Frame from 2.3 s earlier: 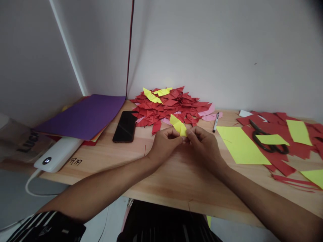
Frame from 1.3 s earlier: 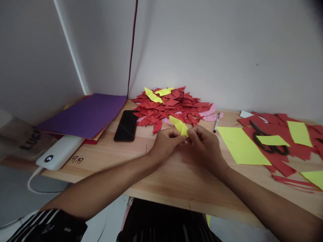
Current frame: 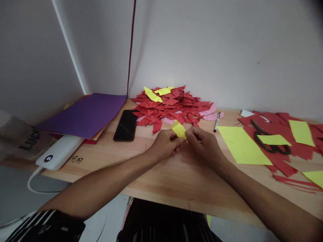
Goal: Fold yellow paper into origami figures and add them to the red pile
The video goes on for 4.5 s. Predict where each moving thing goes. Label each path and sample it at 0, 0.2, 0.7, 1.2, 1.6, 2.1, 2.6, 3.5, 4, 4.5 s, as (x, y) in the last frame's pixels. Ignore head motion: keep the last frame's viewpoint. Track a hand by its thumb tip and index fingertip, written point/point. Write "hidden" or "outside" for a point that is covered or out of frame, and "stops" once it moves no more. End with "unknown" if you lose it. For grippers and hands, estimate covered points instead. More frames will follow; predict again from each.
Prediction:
folded yellow origami paper: (180, 130) (180, 130) (181, 131) (182, 133) (183, 130) (184, 129) (184, 129) (184, 129) (187, 128) (189, 130)
right hand: (187, 133)/(190, 142) (185, 135)/(189, 144) (184, 137)/(189, 149) (183, 137)/(189, 147) (183, 136)/(189, 147) (184, 135)/(191, 148) (184, 134)/(189, 147) (183, 137)/(185, 148) (184, 136)/(190, 148) (183, 136)/(191, 149)

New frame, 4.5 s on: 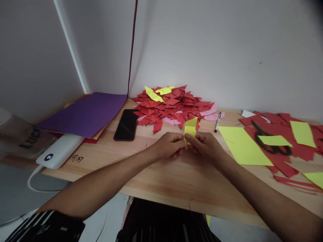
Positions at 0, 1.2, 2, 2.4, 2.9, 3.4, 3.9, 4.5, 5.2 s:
folded yellow origami paper: (190, 130) (180, 132) (179, 132) (178, 131) (179, 130) (180, 132) (182, 133) (183, 133) (186, 132)
left hand: (187, 144)/(185, 149) (180, 130)/(181, 136) (178, 128)/(181, 131) (178, 129)/(181, 129) (182, 134)/(183, 131) (184, 136)/(186, 132) (187, 140)/(186, 135) (185, 136)/(184, 132) (188, 139)/(187, 135)
right hand: (183, 136)/(192, 149) (183, 139)/(188, 147) (188, 139)/(189, 140) (186, 137)/(185, 137) (188, 135)/(186, 135) (189, 135)/(188, 138) (189, 136)/(188, 137) (188, 134)/(188, 134) (185, 135)/(192, 144)

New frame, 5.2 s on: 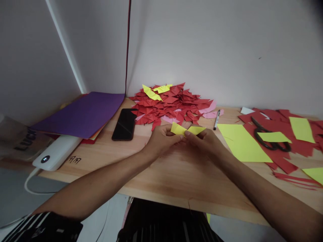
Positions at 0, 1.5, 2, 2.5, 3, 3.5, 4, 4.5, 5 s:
left hand: (187, 137)/(185, 133) (189, 137)/(186, 140) (183, 137)/(185, 133) (187, 137)/(186, 134) (188, 137)/(186, 132) (188, 135)/(184, 131) (187, 134)/(182, 128) (185, 133)/(178, 128) (183, 133)/(177, 125)
right hand: (184, 133)/(191, 143) (185, 131)/(188, 137) (187, 131)/(188, 140) (187, 131)/(188, 138) (186, 132)/(187, 140) (183, 134)/(184, 142) (183, 134)/(183, 140) (180, 139)/(184, 143) (181, 139)/(185, 143)

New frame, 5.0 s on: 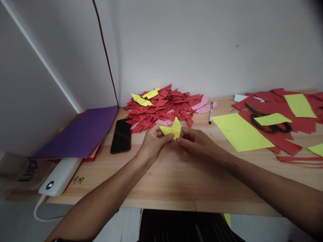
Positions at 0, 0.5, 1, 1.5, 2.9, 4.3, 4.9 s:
folded yellow origami paper: (173, 130) (172, 131) (173, 131) (174, 132) (171, 137) (172, 132) (171, 133)
left hand: (176, 135)/(171, 128) (180, 134)/(174, 139) (179, 134)/(174, 140) (181, 136)/(174, 140) (180, 134)/(175, 137) (182, 139)/(178, 141) (181, 138)/(176, 143)
right hand: (176, 141)/(182, 144) (176, 142)/(176, 145) (176, 140)/(177, 151) (177, 140)/(181, 151) (176, 144)/(180, 156) (180, 133)/(185, 144) (180, 136)/(186, 145)

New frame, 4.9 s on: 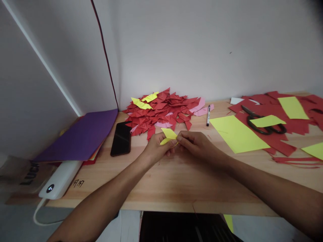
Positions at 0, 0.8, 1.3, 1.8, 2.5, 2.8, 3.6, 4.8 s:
folded yellow origami paper: (170, 136) (169, 146) (170, 144) (171, 140) (171, 138) (171, 137) (170, 144) (173, 138)
left hand: (180, 140)/(175, 145) (180, 138)/(173, 142) (178, 136)/(173, 140) (179, 139)/(176, 140) (184, 146)/(180, 149) (183, 143)/(178, 150) (175, 135)/(173, 140) (175, 137)/(177, 135)
right hand: (178, 138)/(185, 147) (176, 144)/(182, 154) (177, 140)/(185, 150) (178, 137)/(184, 148) (180, 135)/(184, 145) (180, 135)/(186, 145) (178, 140)/(186, 149) (182, 134)/(175, 130)

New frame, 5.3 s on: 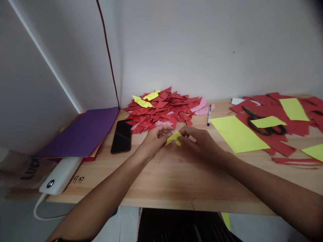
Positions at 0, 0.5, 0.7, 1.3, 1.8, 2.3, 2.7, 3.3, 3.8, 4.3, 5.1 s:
folded yellow origami paper: (175, 138) (178, 146) (177, 135) (175, 131) (175, 129) (176, 131) (177, 132) (176, 133) (177, 132) (178, 133) (181, 134)
left hand: (175, 134)/(175, 129) (179, 139)/(176, 139) (173, 133)/(171, 133) (173, 134)/(173, 134) (177, 134)/(175, 136) (178, 136)/(174, 139) (180, 141)/(176, 141) (178, 139)/(176, 141) (179, 140)/(178, 140) (180, 141)/(179, 143) (181, 143)/(178, 147)
right hand: (180, 137)/(180, 141) (180, 136)/(180, 139) (182, 135)/(179, 128) (179, 137)/(179, 135) (181, 135)/(180, 137) (181, 136)/(181, 138) (182, 137)/(182, 139) (181, 138)/(181, 136) (180, 138)/(182, 139) (181, 138)/(182, 141) (178, 140)/(189, 146)

